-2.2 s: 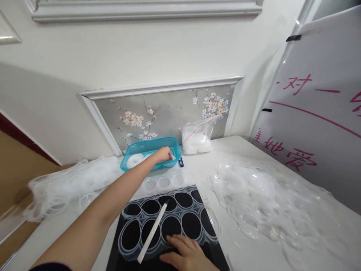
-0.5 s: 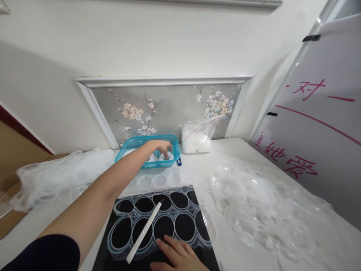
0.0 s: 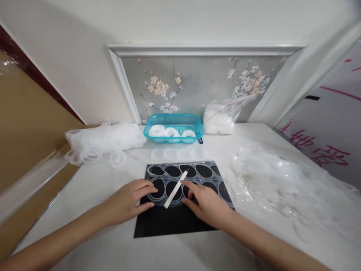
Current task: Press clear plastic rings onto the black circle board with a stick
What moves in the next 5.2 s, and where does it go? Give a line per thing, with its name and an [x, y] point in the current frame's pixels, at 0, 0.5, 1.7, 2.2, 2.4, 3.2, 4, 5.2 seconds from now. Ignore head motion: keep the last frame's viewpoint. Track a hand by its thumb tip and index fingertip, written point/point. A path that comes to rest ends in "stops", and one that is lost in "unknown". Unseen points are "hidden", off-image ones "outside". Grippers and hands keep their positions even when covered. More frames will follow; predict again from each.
white stick tool: [176, 189] [189, 192] outside [241, 218] [242, 211] [217, 173] [166, 191] [189, 189]
strip of thick translucent rings: [176, 154] [176, 154] [176, 154] [187, 189] [187, 190] [186, 174] stops
clear sheet of thin rings: [186, 181] [179, 189] [194, 264] outside stops
left hand: [154, 203]/[160, 193] [152, 220]/[146, 221] outside [147, 194]/[153, 191] [144, 193]/[152, 193] [148, 183]/[148, 169] [150, 241]/[156, 221] [155, 270]/[164, 219]
right hand: [187, 199]/[180, 183] [199, 183]/[197, 182] outside [226, 193]/[229, 200] [225, 199]/[227, 197] [208, 156]/[204, 161] [151, 203]/[155, 204] [176, 183]/[173, 183]

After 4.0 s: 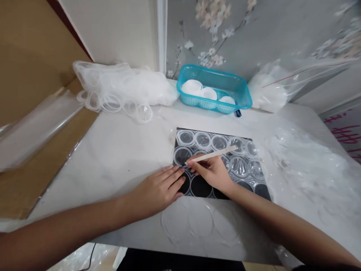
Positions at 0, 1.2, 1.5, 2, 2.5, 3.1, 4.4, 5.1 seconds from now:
white stick tool: [212, 155] [250, 157] [237, 165] [225, 205] [265, 173] [262, 171] [273, 171] [263, 173]
left hand: [183, 194]/[187, 179] [192, 217]/[194, 178] [197, 205]/[203, 171] [192, 212]/[204, 171] [203, 212]/[215, 173] [211, 203]/[224, 172] [206, 203]/[218, 171] [206, 202]/[218, 170]
right hand: [187, 163]/[187, 164] [219, 148]/[213, 148] [210, 167]/[205, 167] [209, 170]/[202, 170] [230, 170]/[223, 170] [231, 170]/[224, 170] [258, 162]/[235, 166] [243, 168]/[235, 173]

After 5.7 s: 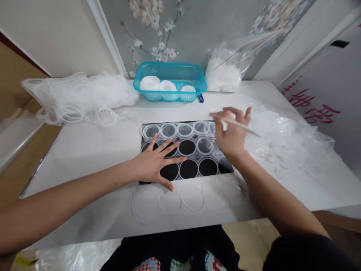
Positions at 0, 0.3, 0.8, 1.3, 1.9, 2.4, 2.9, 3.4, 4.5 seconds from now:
white stick tool: [237, 124] [237, 146] [235, 146] [217, 178] [273, 145] [234, 144] [224, 160] [237, 140] [213, 163]
left hand: [174, 190]/[185, 158] [186, 183]/[194, 154] [195, 178]/[205, 156] [194, 180]/[204, 156] [198, 176]/[206, 156] unknown
right hand: [208, 132]/[200, 132] [214, 144]/[209, 147] [210, 149]/[204, 152] [210, 155]/[204, 157] [241, 142]/[236, 143] [212, 149]/[207, 151] [220, 141]/[213, 145] [221, 141]/[216, 154] [216, 142]/[208, 144]

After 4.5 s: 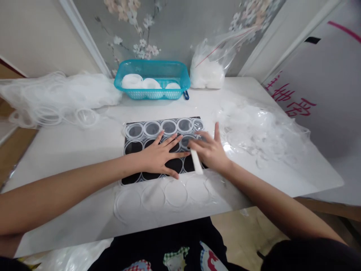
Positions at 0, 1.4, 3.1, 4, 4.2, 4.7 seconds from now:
white stick tool: [196, 160] [293, 86] [184, 113] [168, 130] [166, 134] [166, 135]
strip of thick translucent rings: [167, 126] [167, 126] [161, 133] [165, 131] stops
right hand: [197, 139]/[191, 142] [257, 99]/[251, 100] [156, 120]/[150, 121] [144, 138]/[141, 140] [142, 143]/[141, 144] [143, 143]/[142, 144]

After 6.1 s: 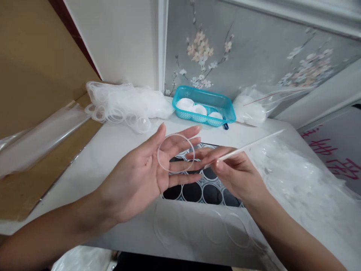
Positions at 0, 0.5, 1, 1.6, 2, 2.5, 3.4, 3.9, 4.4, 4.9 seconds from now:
white stick tool: [248, 146] [231, 164] [224, 171] [226, 172] [211, 190] [248, 179] [315, 146] [267, 181] [242, 198] [336, 189]
left hand: [173, 123]/[205, 128] [193, 150]/[197, 142] [197, 211]/[201, 181] [194, 208]/[199, 177] [190, 220]/[198, 179] [208, 212]/[213, 180] [206, 209]/[213, 182] [227, 209]/[231, 185] unknown
right hand: [214, 162]/[200, 164] [240, 139]/[220, 143] [198, 174]/[195, 174] [199, 173]/[196, 174] [202, 166]/[198, 168] [219, 178]/[215, 178] [272, 145]/[257, 143] [238, 176]/[232, 179] [239, 176]/[230, 175] [291, 174]/[281, 172]

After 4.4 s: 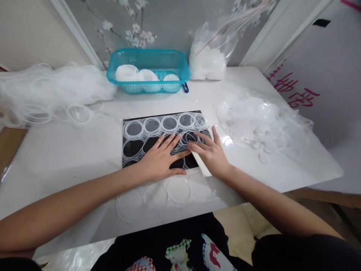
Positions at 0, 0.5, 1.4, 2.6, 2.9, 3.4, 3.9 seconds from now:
white stick tool: [200, 162] [273, 126] [216, 138] [255, 106] [241, 127] [211, 136] [213, 139]
right hand: [195, 143]/[187, 145] [237, 125]/[232, 126] [193, 146]/[192, 150] [221, 105]/[213, 107] [208, 134]/[204, 140] [186, 141]/[184, 145] [188, 143]/[186, 146]

